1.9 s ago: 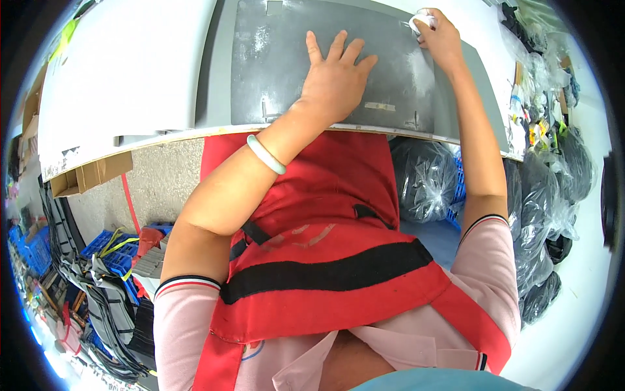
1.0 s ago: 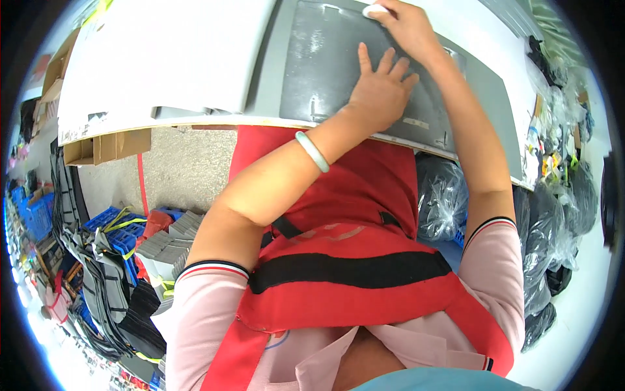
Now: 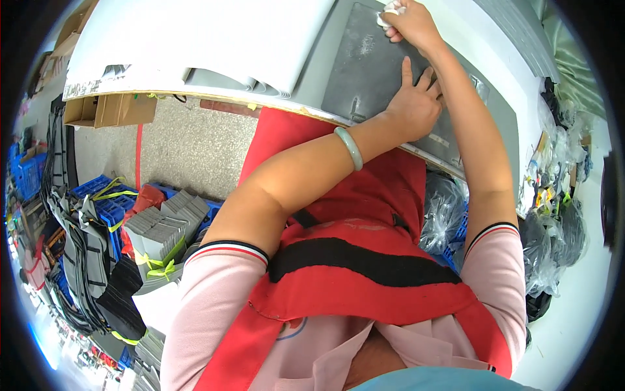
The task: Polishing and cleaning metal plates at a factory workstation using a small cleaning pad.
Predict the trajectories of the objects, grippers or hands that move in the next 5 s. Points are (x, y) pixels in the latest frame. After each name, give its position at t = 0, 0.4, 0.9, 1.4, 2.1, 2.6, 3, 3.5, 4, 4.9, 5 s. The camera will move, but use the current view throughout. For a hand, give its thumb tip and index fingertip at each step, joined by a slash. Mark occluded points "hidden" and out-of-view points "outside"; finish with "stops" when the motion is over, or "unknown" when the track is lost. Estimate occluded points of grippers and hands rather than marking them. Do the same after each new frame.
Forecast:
dark gray slotted template plate: (415, 86) (415, 86) (415, 86) (415, 86) (422, 72) (425, 80) (420, 77) (428, 64) (447, 49) (406, 81) (409, 90)
small white round pad: (389, 16) (376, 98) (376, 97) (404, 91) (493, 99) (484, 98) (497, 109) (515, 128) (494, 123) (480, 102) (477, 101)
gray sheet with white backing: (420, 90) (420, 90) (420, 90) (420, 90) (420, 90) (420, 90) (420, 90) (435, 127) outside (214, 4) (214, 4)
left hand: (439, 110)/(442, 94) (442, 116)/(447, 92) (443, 106)/(445, 71) (411, 94)/(423, 72) (443, 163)/(457, 155) (385, 126)/(397, 119) (394, 125)/(418, 121) (488, 143)/(500, 136) outside (351, 85)/(352, 75) (359, 109)/(361, 95)
right hand: (388, 16)/(392, 15) (371, 91)/(373, 81) (370, 103)/(372, 91) (405, 96)/(407, 86) (493, 99)/(488, 94) (489, 94)/(483, 85) (489, 92)/(480, 85) (517, 133)/(505, 114) (503, 134)/(491, 117) (479, 103)/(476, 100) (477, 103)/(474, 103)

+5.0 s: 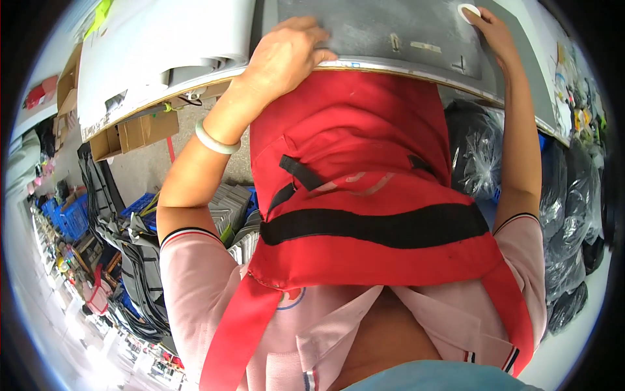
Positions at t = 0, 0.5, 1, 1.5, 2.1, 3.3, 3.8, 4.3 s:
dark gray slotted template plate: (383, 18) (384, 29) (384, 31) (387, 21) stops
small white round pad: (469, 13) hidden hidden hidden hidden (468, 72) (475, 70) (474, 6)
left hand: (327, 49)/(324, 36) (320, 59)/(321, 48) (324, 58)/(323, 50) (322, 58)/(321, 51) (320, 60)/(319, 51) (413, 28)/(416, 12) (412, 26)/(414, 10) (410, 31)/(419, 17)
right hand: (469, 13)/(468, 16) (469, 17)/(469, 22) (471, 20)/(477, 30) (471, 21)/(477, 31) (469, 21)/(475, 27) (470, 72)/(468, 67) (470, 65)/(473, 54) (471, 7)/(472, 4)

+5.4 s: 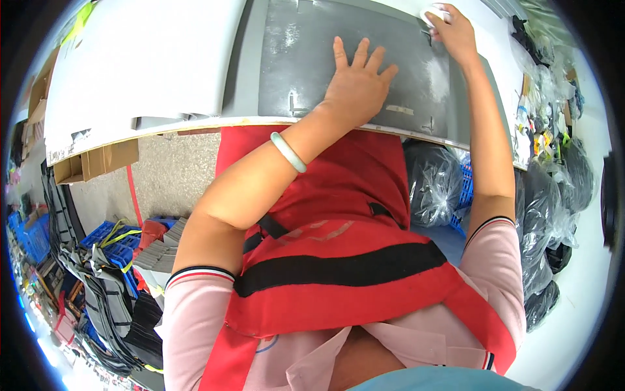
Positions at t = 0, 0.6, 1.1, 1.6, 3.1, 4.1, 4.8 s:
dark gray slotted template plate: (356, 63) (356, 63) (356, 63) (356, 63) (356, 63) (368, 67) (379, 77)
small white round pad: (434, 16) outside outside (312, 84) (441, 62) hidden hidden
left hand: (382, 83)/(390, 65) (392, 87)/(399, 64) (397, 87)/(398, 67) (400, 90)/(403, 62) (383, 80)/(387, 62) (341, 111)/(347, 101) (336, 110)/(341, 103)
right hand: (425, 14)/(426, 17) outside outside (303, 83)/(307, 77) (450, 68)/(448, 65) (450, 52)/(442, 50) (473, 63)/(461, 56)

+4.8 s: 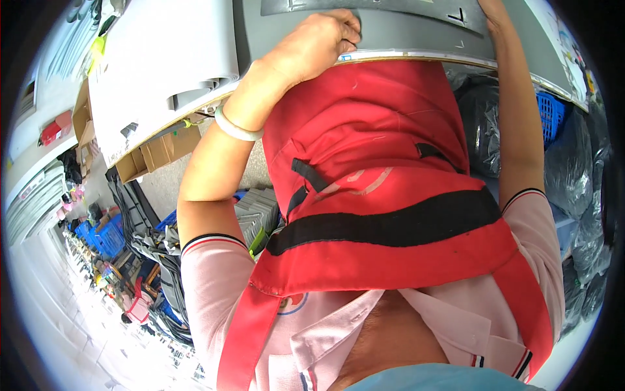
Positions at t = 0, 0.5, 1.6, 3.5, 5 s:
dark gray slotted template plate: (381, 4) (386, 7) (410, 11) outside (368, 14)
gray sheet with white backing: (395, 29) (395, 29) (395, 29) (191, 40) (164, 57)
left hand: (351, 47)/(354, 39) (339, 45)/(341, 42) (345, 52)/(338, 47) (85, 98)/(87, 98) (317, 58)/(309, 46)
right hand: outside outside outside (532, 31)/(523, 21) outside

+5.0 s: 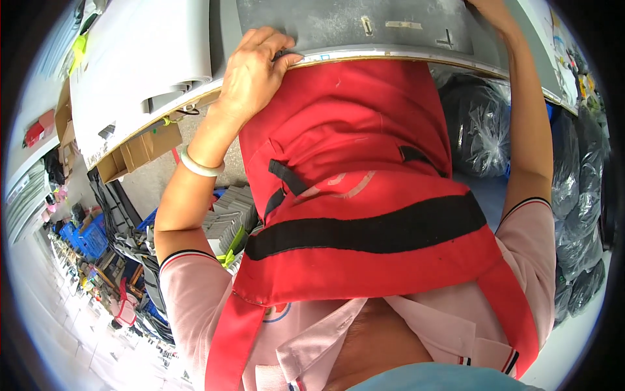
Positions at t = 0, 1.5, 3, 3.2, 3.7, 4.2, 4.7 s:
dark gray slotted template plate: (353, 12) (352, 5) outside stops
small white round pad: hidden hidden (461, 40) (462, 42) outside outside outside
left hand: (296, 57)/(288, 44) (291, 58)/(285, 49) (383, 5)/outside (381, 4)/outside (380, 11)/outside (382, 11)/outside (389, 11)/outside
right hand: outside outside (458, 39)/(458, 33) (455, 44)/(456, 33) outside outside outside

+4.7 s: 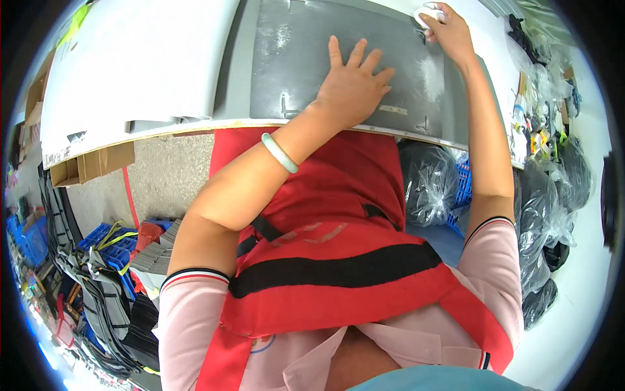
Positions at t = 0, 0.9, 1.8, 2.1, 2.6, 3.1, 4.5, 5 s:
dark gray slotted template plate: (352, 62) (352, 62) (352, 62) (352, 62) (352, 62) (352, 62) (388, 50) (353, 49)
small white round pad: (428, 17) outside (305, 88) (304, 95) (355, 55) (454, 60) hidden (467, 69)
gray sheet with white backing: (363, 66) (363, 66) (363, 66) (363, 66) (363, 66) (363, 66) (363, 66) (493, 110)
left hand: (384, 86)/(390, 69) (396, 88)/(399, 65) (398, 98)/(403, 67) (351, 67)/(368, 35) (389, 81)/(395, 55) (382, 83)/(389, 66) (403, 126)/(416, 121) (414, 83)/(423, 70)
right hand: (421, 19)/(424, 18) outside (293, 88)/(303, 81) (304, 96)/(309, 83) (357, 59)/(358, 49) (453, 58)/(448, 55) (457, 50)/(442, 38) (476, 79)/(467, 63)

